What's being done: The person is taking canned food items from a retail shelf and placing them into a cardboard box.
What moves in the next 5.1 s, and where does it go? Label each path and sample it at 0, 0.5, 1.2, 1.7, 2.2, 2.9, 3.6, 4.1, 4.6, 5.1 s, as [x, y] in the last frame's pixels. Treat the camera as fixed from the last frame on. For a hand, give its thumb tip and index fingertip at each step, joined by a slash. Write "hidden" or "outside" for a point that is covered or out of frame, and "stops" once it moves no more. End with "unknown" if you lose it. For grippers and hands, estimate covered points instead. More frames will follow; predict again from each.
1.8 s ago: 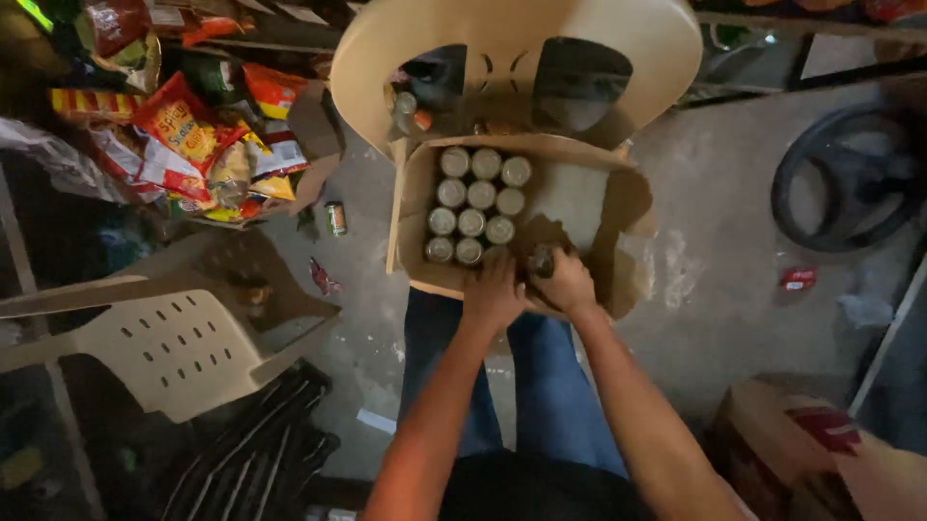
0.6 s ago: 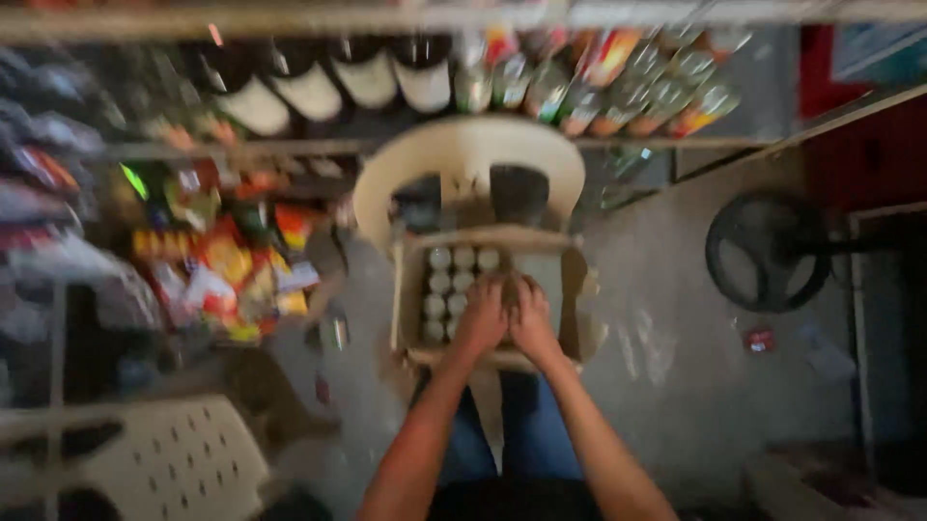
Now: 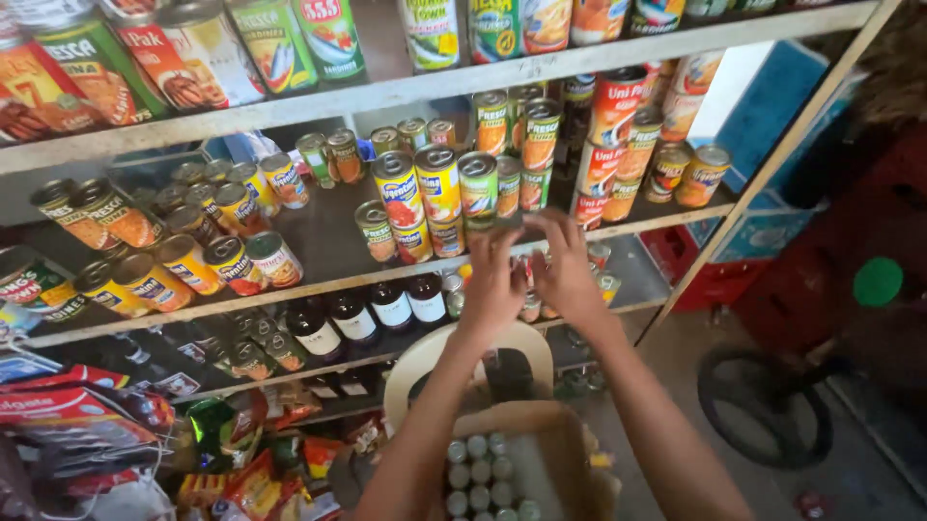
green-labelled can: [478, 184] [457, 169] [487, 389] [468, 416] [456, 430] stops
green-labelled can: [479, 224] [479, 224] [479, 224] [479, 224] [479, 224] [479, 224] [484, 223] [481, 393] [480, 478] [462, 457]
left hand: [522, 272]/[520, 227] [462, 232]/[454, 217] [466, 398]/[480, 393] [480, 470]/[477, 432] [481, 454]/[471, 428] [462, 305]/[464, 287] [460, 283]/[464, 275] [463, 393]/[481, 389] [489, 491]/[475, 479] [477, 491]/[470, 470]
right hand: [539, 255]/[531, 218] [440, 188]/[461, 143] [488, 398]/[490, 364] [478, 433]/[473, 405] [481, 442]/[465, 413] [484, 292]/[476, 261] [497, 230]/[503, 225] [495, 403]/[483, 365] [473, 485]/[475, 447] [465, 505]/[456, 463]

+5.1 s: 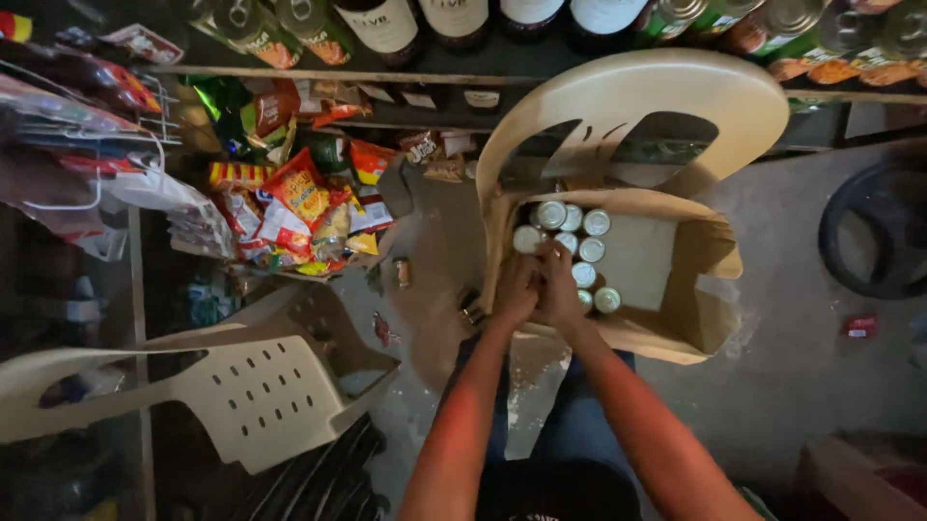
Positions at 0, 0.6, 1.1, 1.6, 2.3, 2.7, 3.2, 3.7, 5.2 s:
green-labelled can: [530, 240] hidden hidden hidden [506, 248] stops
yellow Argentina can: hidden hidden hidden hidden [635, 312] [625, 320] [600, 316] hidden [600, 303]
left hand: [534, 277]/[533, 251] [599, 210]/[602, 186] [744, 85]/[768, 25] [692, 93]/[705, 63] [587, 313]/[592, 306] [607, 341]/[602, 312] [604, 345]/[595, 324] [597, 324]/[590, 292] [656, 71]/[716, 60]
right hand: [523, 299]/[528, 258] [617, 246]/[615, 214] unknown

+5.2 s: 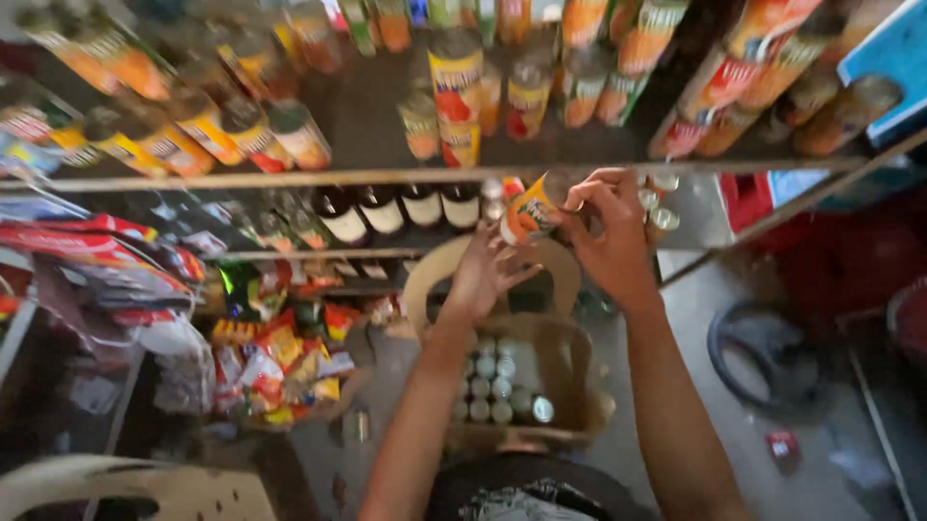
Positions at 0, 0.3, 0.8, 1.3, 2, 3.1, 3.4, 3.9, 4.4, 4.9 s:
yellow-orange Argentina can: [533, 211] [550, 344] [567, 418] [574, 412] [571, 418] stops
yellow and red Argentina can: [456, 75] [456, 75] [456, 75] [456, 75] [456, 75] [456, 75] [470, 83] [505, 235] [556, 373] [538, 378]
left hand: [482, 225]/[512, 221] [531, 333]/[552, 338] [553, 434]/[552, 413] [563, 439]/[549, 429] [562, 434]/[550, 429] [482, 216]/[470, 190] [460, 187]/[463, 169] [454, 247]/[485, 243] [538, 383]/[539, 375] [544, 414]/[524, 393]
right hand: [555, 216]/[572, 205] [564, 348]/[565, 312] [564, 417]/[571, 392] [572, 407]/[573, 400] [581, 424]/[574, 405] [489, 172]/[524, 119] [449, 103]/[503, 31] [503, 250]/[531, 183] [554, 378]/[552, 347] [537, 386]/[542, 370]

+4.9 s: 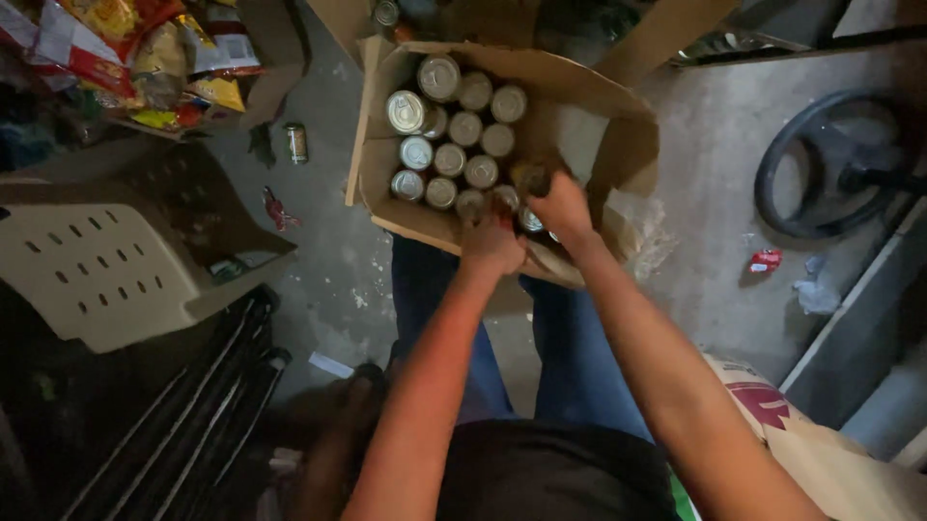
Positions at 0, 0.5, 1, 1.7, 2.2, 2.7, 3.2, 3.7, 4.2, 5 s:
yellow and red Argentina can: [533, 179] [509, 192] stops
yellow and red Argentina can: hidden hidden hidden hidden hidden [596, 224] [564, 195] [531, 176] stops
left hand: [524, 238]/[506, 200] [515, 236]/[507, 209] [531, 195]/[535, 130] unknown
right hand: [527, 194]/[543, 172] [536, 212]/[546, 175] [542, 208]/[548, 158] unknown

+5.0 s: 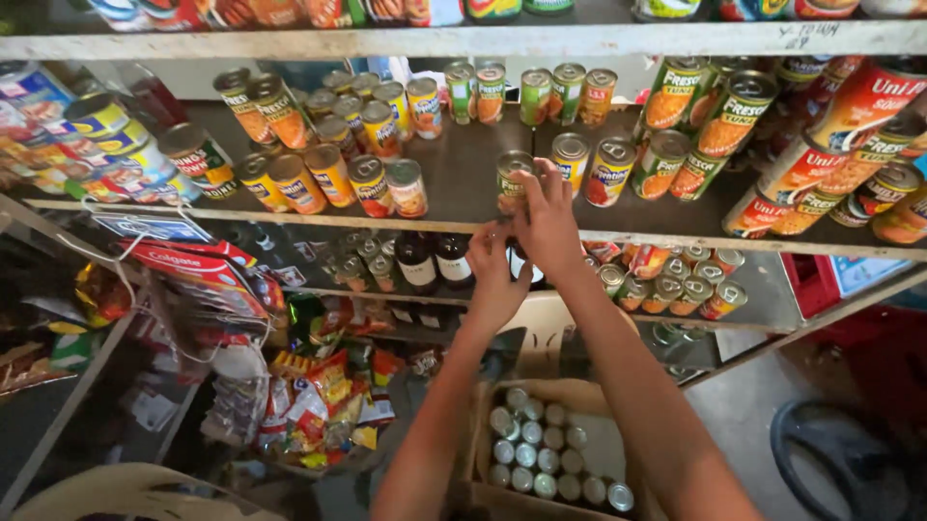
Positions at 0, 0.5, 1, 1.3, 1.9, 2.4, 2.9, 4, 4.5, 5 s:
green Fresca tuna can: [514, 181] [547, 235] [625, 392] [620, 412] [580, 405] stops
yellow and red Argentina can: [610, 171] [610, 171] [610, 171] [610, 171] [610, 171] [610, 171] [610, 171] [625, 258] [631, 427] [605, 445]
left hand: [529, 266]/[507, 227] [551, 263]/[520, 211] [611, 412]/[613, 374] [601, 455]/[597, 421] [592, 478]/[582, 441] [583, 435]/[573, 400] [587, 306]/[581, 268] [613, 282]/[602, 233] [614, 458]/[612, 420] [606, 505]/[594, 480]
right hand: [516, 208]/[516, 173] [549, 258]/[565, 252] [625, 407]/[623, 370] [627, 429]/[626, 396] [591, 431]/[585, 398] [588, 438]/[582, 408] [601, 302]/[593, 271] [618, 284]/[639, 278] [633, 452]/[632, 416] [605, 464]/[606, 446]

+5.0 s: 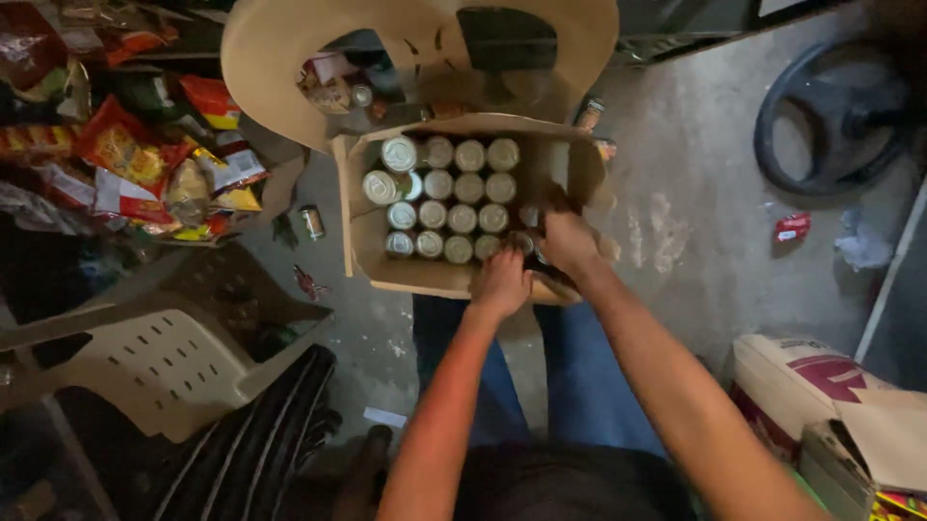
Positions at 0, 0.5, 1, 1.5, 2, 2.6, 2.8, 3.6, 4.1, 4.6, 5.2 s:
yellow and red Argentina can: [533, 217] [523, 241] [523, 241] [523, 241] [523, 241] hidden hidden hidden hidden hidden hidden
yellow-orange Argentina can: hidden hidden hidden hidden hidden [578, 196] [571, 218] [532, 198] hidden hidden hidden
left hand: [530, 274]/[520, 245] [522, 279]/[518, 243] [516, 176]/[509, 98] unknown
right hand: [534, 232]/[539, 206] [520, 277]/[518, 262] [526, 192]/[514, 128] unknown

